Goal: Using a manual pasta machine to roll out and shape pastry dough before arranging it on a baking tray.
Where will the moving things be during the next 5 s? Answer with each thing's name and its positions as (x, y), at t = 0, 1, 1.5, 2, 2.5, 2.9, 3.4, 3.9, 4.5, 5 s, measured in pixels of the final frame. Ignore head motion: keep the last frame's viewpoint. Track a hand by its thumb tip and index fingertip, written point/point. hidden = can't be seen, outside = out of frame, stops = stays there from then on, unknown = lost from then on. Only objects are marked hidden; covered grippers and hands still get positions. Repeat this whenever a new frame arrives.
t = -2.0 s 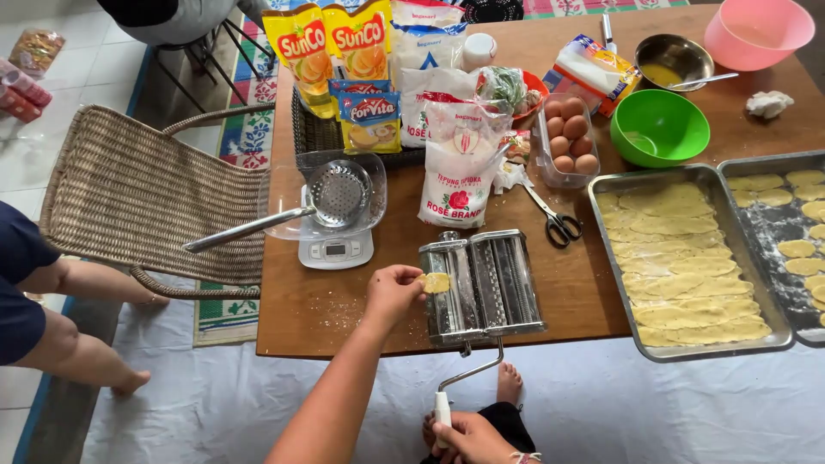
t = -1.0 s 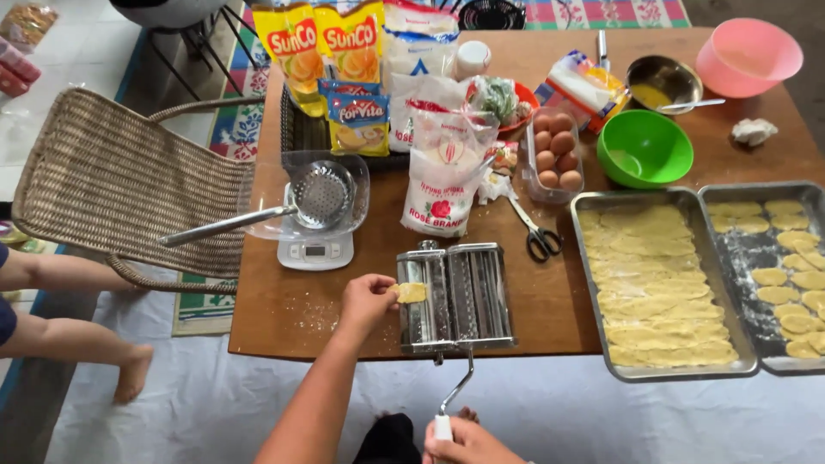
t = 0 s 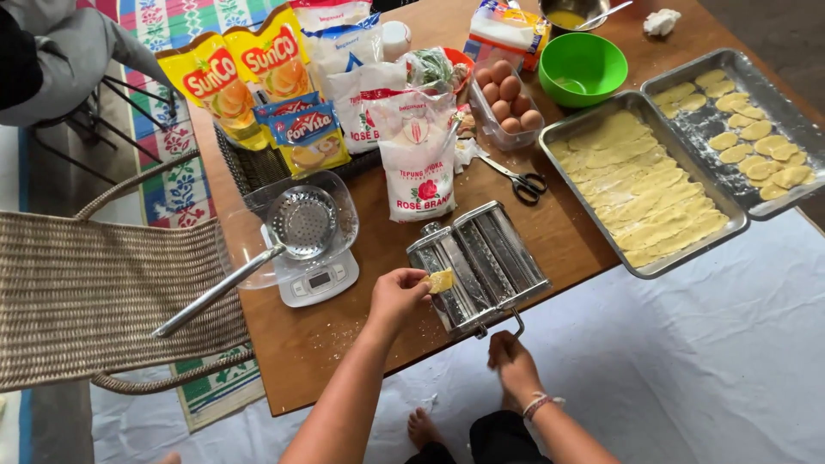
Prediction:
metal crank with white handle: (508, 351) (540, 345) (556, 408) (507, 370) (498, 363) (502, 361) (487, 356) (494, 354) (491, 356) (436, 387)
right hand: (493, 337)/(487, 356) (513, 319)/(516, 339) (528, 386)/(524, 393) (474, 353)/(482, 368) (471, 342)/(475, 362) (464, 337)/(470, 349) (468, 344)/(463, 334) (499, 385)/(506, 358) (494, 378)/(494, 364) (437, 412)/(436, 405)

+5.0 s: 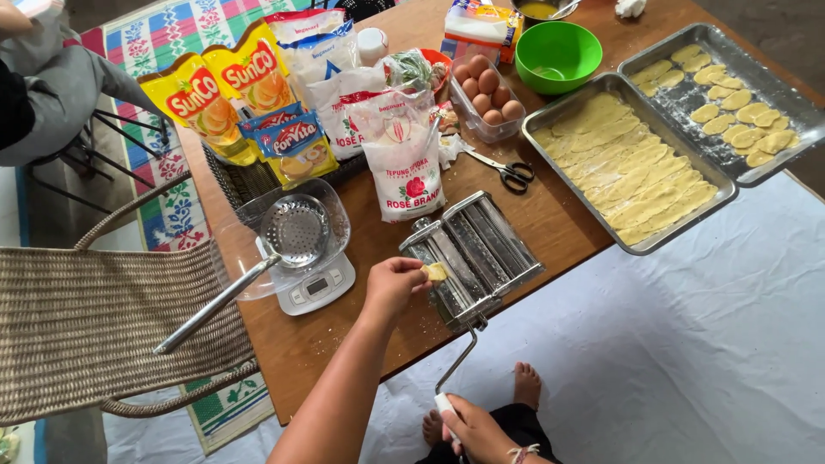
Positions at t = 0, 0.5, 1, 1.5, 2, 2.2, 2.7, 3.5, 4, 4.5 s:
metal crank with white handle: (441, 384) (512, 352) (501, 344) (508, 346) (515, 348) (534, 330) (460, 374) (536, 335) (461, 372) (482, 383)
yellow dough piece: (434, 272) (447, 264) (446, 253) stops
left hand: (427, 275)/(425, 266) (443, 262)/(439, 256) (403, 253)/(407, 251) (407, 266)/(428, 266) (411, 275)/(428, 274) (418, 281)/(427, 282) stops
right hand: (444, 409)/(443, 402) (513, 375)/(516, 380) (503, 360)/(513, 357) unknown

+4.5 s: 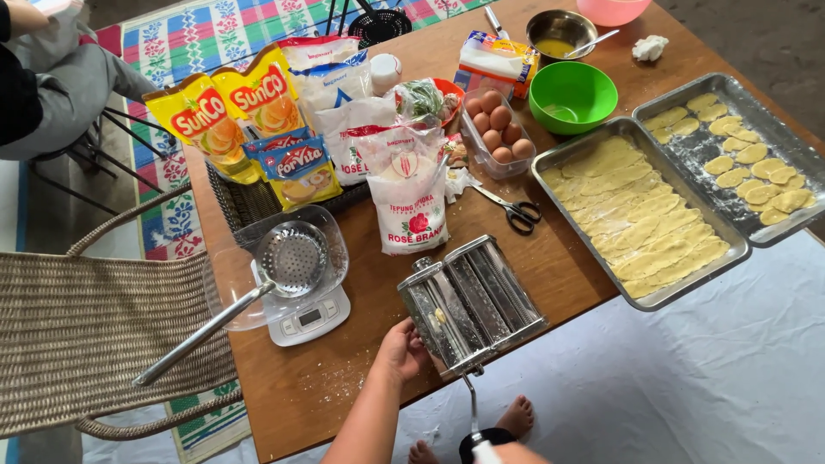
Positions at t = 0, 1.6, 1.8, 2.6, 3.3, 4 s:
metal crank with white handle: (474, 425) hidden (438, 444) (436, 431) stops
yellow dough piece: (440, 316) (372, 346) (385, 374) (531, 372) (793, 383) (705, 289)
left hand: (419, 317)/(420, 321) (364, 339)/(375, 323) (383, 365)/(394, 343) (486, 374)/(481, 355) (608, 310)/(672, 310) (638, 319)/(639, 310)

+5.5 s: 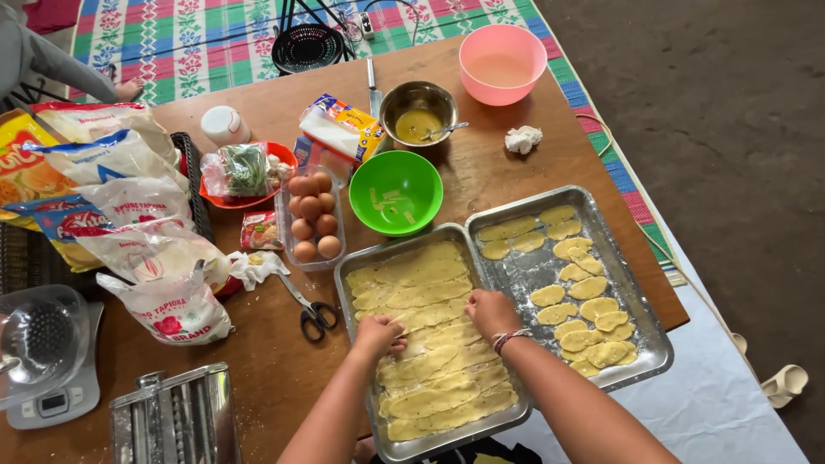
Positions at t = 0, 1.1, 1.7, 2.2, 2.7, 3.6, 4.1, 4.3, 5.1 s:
yellow dough piece: (548, 295) (548, 295) (545, 292) (542, 295) (431, 341) outside (110, 459) (111, 455) (99, 460)
left hand: (401, 325)/(394, 322) (353, 386)/(355, 379) (350, 407)/(352, 398) (351, 411)/(354, 401) (322, 425)/(326, 406) (109, 455)/(104, 457) (111, 456)/(106, 456) (109, 453)/(110, 449) (101, 459)/(100, 457)
right hand: (465, 308)/(469, 306) (557, 290)/(558, 299) (564, 288)/(572, 295) (549, 286)/(549, 281) (441, 337)/(432, 331) outside outside outside outside

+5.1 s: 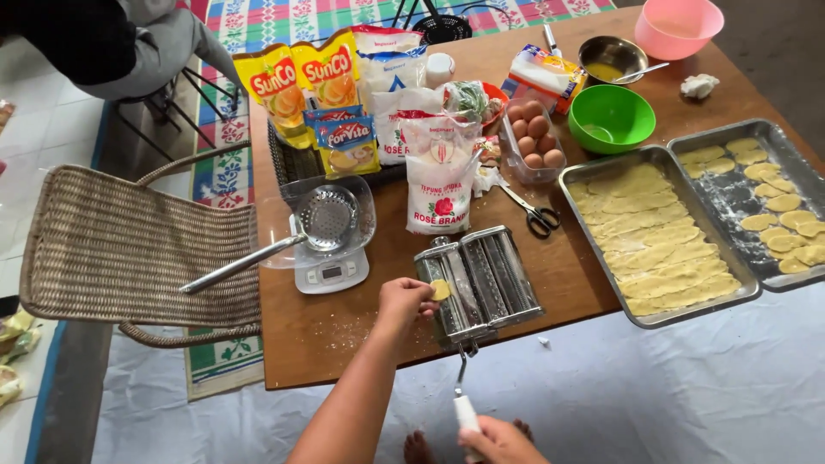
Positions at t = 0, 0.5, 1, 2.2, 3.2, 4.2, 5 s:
metal crank with white handle: (460, 388) (511, 366) (424, 392) (438, 393) (512, 372) (473, 396) (452, 387)
left hand: (431, 293)/(431, 292) (436, 292)/(431, 290) (438, 289)/(434, 289) (407, 274)/(448, 287) (413, 275)/(445, 286) (405, 276)/(431, 291) (413, 281)/(430, 293)
right hand: (462, 431)/(459, 442) (516, 388)/(525, 397) (410, 424)/(417, 423) (423, 420)/(431, 420) (513, 394)/(523, 395) (474, 440)/(478, 434) (441, 416)/(450, 404)

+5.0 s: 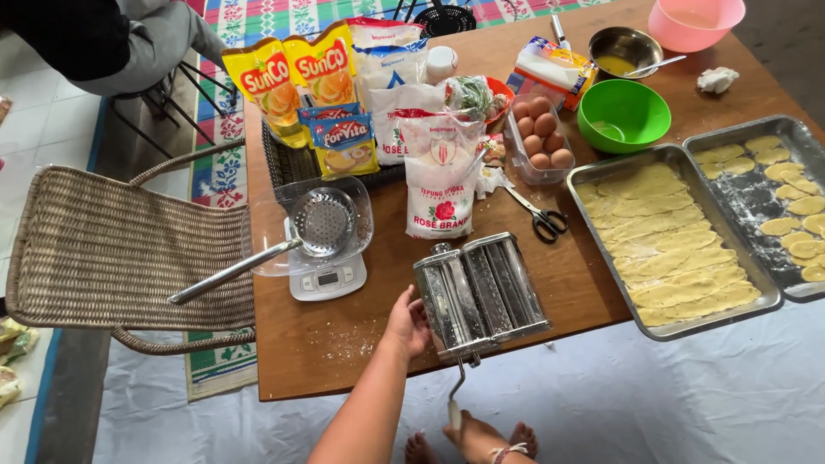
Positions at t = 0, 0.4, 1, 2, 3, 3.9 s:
yellow dough piece: (426, 306) (416, 309) (437, 356) (519, 396) (662, 366) (683, 264)
left hand: (412, 286)/(430, 299) (416, 304)/(415, 299) (416, 355)/(439, 346) (489, 395)/(513, 375) (609, 346)/(639, 351) (650, 268)/(655, 267)
right hand: (441, 427)/(451, 413) (443, 443)/(449, 413) (455, 392)/(458, 379) (541, 389)/(535, 395) (725, 379)/(716, 362) (710, 262)/(704, 258)

